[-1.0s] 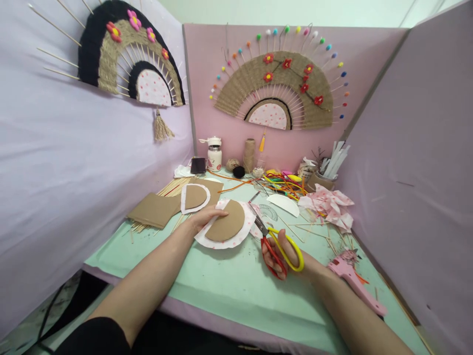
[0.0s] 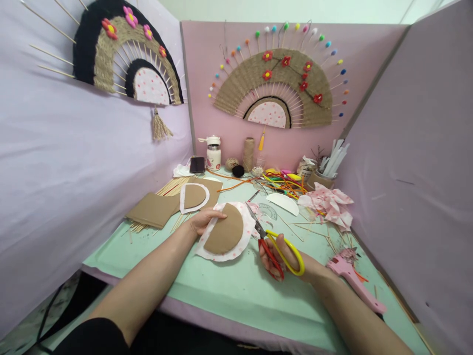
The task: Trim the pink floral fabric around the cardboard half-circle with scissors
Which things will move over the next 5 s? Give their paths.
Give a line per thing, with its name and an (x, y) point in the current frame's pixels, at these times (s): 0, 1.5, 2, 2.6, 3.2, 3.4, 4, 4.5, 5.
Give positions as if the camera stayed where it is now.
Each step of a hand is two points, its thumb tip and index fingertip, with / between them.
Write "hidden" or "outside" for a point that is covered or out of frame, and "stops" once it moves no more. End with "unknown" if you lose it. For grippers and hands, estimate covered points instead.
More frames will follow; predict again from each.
right hand: (278, 231)/(263, 254) (265, 233)/(268, 252) (265, 233)/(266, 252) (277, 236)/(265, 252) (272, 233)/(267, 253) (270, 233)/(268, 252) (278, 235)/(265, 253) (277, 235)/(265, 253) (275, 233)/(267, 252)

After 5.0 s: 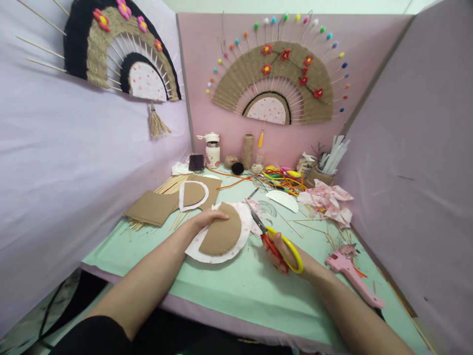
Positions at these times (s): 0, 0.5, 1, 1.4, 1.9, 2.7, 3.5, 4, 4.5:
right hand: (274, 230)/(266, 249) (273, 232)/(265, 248) (276, 235)/(263, 251) (278, 240)/(261, 252) (277, 238)/(262, 251) (273, 236)/(267, 250) (274, 237)/(262, 248) (271, 236)/(269, 252) (272, 233)/(268, 251)

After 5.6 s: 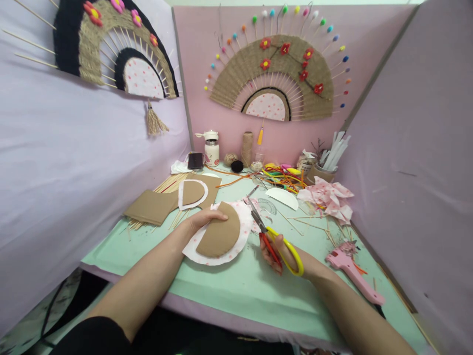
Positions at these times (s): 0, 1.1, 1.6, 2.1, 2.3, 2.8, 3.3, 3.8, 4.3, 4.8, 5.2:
right hand: (277, 235)/(262, 249) (272, 235)/(267, 250) (272, 237)/(263, 249) (274, 236)/(268, 251) (272, 234)/(268, 250) (270, 234)/(271, 251) (276, 239)/(266, 252) (275, 236)/(267, 251) (272, 236)/(269, 251) stops

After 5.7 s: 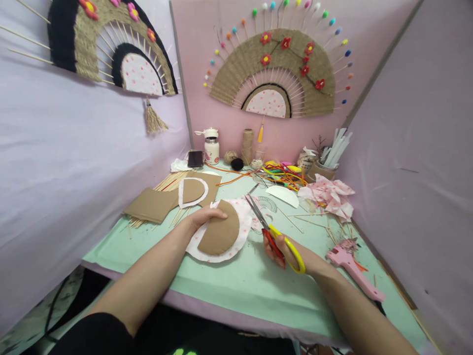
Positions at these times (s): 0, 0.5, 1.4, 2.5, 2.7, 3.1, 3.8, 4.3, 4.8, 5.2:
right hand: (278, 236)/(268, 249) (275, 237)/(270, 250) (269, 236)/(272, 250) (271, 242)/(270, 250) (269, 238)/(270, 249) (269, 238)/(272, 250) (271, 238)/(270, 249) (272, 241)/(270, 251) (267, 238)/(272, 251) (267, 240)/(274, 252)

